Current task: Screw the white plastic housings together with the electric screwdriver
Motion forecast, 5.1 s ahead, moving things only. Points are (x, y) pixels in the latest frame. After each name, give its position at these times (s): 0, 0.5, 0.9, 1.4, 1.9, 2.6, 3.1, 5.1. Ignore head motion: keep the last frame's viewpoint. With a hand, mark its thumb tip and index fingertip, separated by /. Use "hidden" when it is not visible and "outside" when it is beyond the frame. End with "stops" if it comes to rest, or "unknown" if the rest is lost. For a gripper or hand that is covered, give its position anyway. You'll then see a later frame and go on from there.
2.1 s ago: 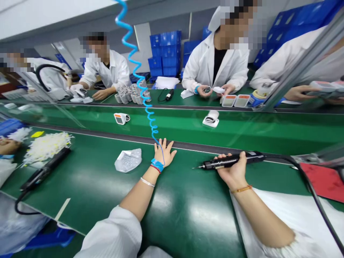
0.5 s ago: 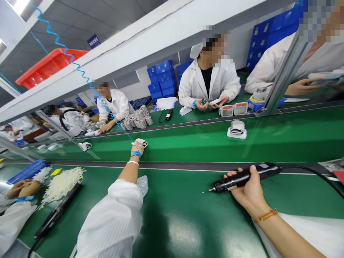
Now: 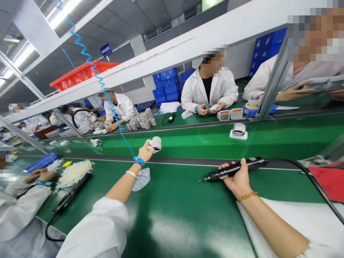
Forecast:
black electric screwdriver: (235, 169) (288, 161) (240, 172) (267, 165) (255, 167) (248, 168) (244, 167) hidden
white plastic housing with grey cuff: (155, 144) (200, 199) (209, 206) (193, 194) (196, 195) (194, 194) (193, 194) (194, 136)
left hand: (153, 149)/(151, 147) (205, 207)/(196, 196) (221, 210)/(214, 188) (200, 197)/(203, 185) (200, 196)/(206, 189) (202, 197)/(208, 190) (201, 197)/(207, 190) (138, 180)/(138, 183)
right hand: (242, 159)/(234, 163) (309, 156)/(273, 151) (260, 162)/(238, 162) (281, 160)/(249, 153) (247, 168)/(232, 159) (239, 170)/(227, 163) (235, 167)/(227, 165) unknown

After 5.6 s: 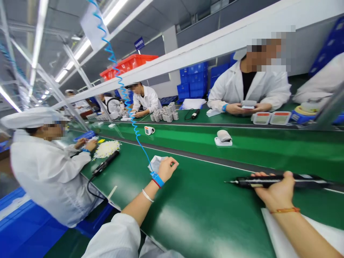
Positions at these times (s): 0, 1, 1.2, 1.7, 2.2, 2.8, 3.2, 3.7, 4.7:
black electric screwdriver: (279, 181) (272, 182) (272, 182) (271, 182) (272, 181) (271, 180) (272, 180) (272, 178) (280, 179)
white plastic housing with grey cuff: (149, 130) (149, 130) (149, 130) (149, 130) (149, 130) (149, 130) (149, 130) (184, 130) (221, 168)
left hand: (177, 164)/(176, 165) (225, 186)/(220, 185) (225, 186)/(221, 185) (226, 185)/(223, 186) (226, 184)/(222, 185) (227, 185)/(222, 182) (195, 150)/(190, 141) (181, 134)/(177, 126) (209, 169)/(204, 162)
right hand: (286, 175)/(275, 174) (287, 174)/(269, 174) (287, 175)/(268, 174) (286, 174)/(268, 174) (287, 174)/(269, 174) (283, 173)/(266, 173) (283, 171)/(269, 172) (282, 171)/(269, 171) (299, 170)/(279, 171)

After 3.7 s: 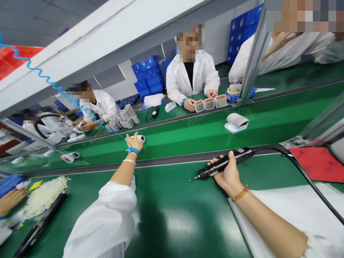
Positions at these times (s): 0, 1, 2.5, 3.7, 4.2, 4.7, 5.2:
black electric screwdriver: (226, 163) (231, 162) (227, 169) (235, 184) (229, 173) (230, 170) (230, 169)
white plastic housing with grey cuff: (140, 139) (174, 191) (191, 226) (186, 224) stops
left hand: (143, 141)/(136, 133) (173, 180)/(168, 172) (196, 215)/(199, 200) stops
right hand: (230, 153)/(222, 157) (241, 150)/(228, 155) (219, 169)/(209, 168) (224, 192)/(208, 176) (220, 174)/(210, 170) (209, 172)/(211, 165) (209, 172)/(211, 163)

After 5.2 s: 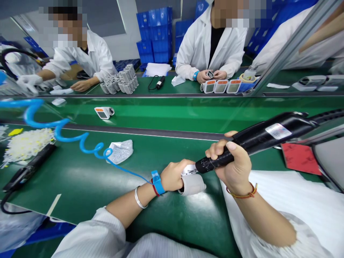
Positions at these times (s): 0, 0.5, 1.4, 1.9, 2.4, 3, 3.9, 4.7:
black electric screwdriver: (253, 141) (251, 141) (233, 145) (228, 143) stops
white plastic housing with grey cuff: (192, 180) (192, 180) (174, 147) (187, 129) (200, 110) stops
white plastic housing with grey cuff: (104, 113) (104, 113) (104, 113) (104, 113) (142, 142) (174, 166) (176, 161) (176, 161)
left hand: (191, 177)/(196, 166) (191, 177)/(195, 165) (170, 143)/(170, 144) unknown
right hand: (228, 141)/(228, 135) (226, 142)/(228, 138) (233, 135)/(232, 139) (228, 134)/(226, 138) stops

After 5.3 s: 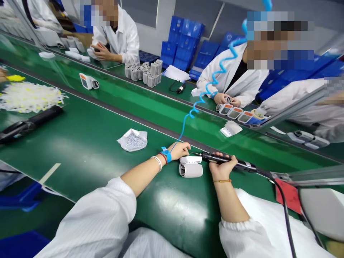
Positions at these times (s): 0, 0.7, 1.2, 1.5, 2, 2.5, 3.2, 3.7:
black electric screwdriver: (228, 161) (225, 160) (227, 159) (241, 156) outside outside (296, 166) (294, 162)
white plastic housing with grey cuff: (191, 166) (191, 166) (191, 166) (191, 166) (199, 170) (207, 176) (212, 181) (215, 181)
left hand: (187, 153)/(190, 151) (188, 154)/(190, 154) (189, 155)/(188, 155) (194, 154)/(192, 153) (183, 175)/(197, 163) (199, 173)/(203, 161) (202, 183)/(208, 171) (204, 183)/(208, 171)
right hand: (233, 156)/(227, 158) (229, 154)/(223, 156) (231, 152)/(225, 154) (244, 150)/(240, 147) outside (318, 179)/(316, 165) (254, 163)/(255, 152) (254, 159)/(253, 151)

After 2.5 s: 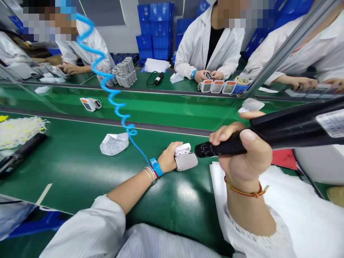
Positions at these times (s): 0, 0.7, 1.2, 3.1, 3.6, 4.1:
black electric screwdriver: (271, 134) (235, 122) (235, 119) (262, 120) (277, 121) (275, 122)
white plastic housing with grey cuff: (185, 157) (183, 160) (181, 159) (179, 142) (225, 106) (225, 106)
white plastic housing with grey cuff: (91, 105) (91, 105) (91, 105) (91, 105) (91, 105) (150, 107)
left hand: (182, 157)/(182, 144) (185, 165)/(188, 152) (185, 165)/(188, 153) (173, 142)/(173, 138) (156, 111)/(146, 100) (146, 106)/(143, 110)
right hand: (244, 129)/(246, 115) (202, 132)/(205, 120) (203, 128)/(205, 120) (236, 115)/(235, 115) (257, 113)/(252, 116) (258, 113)/(253, 114)

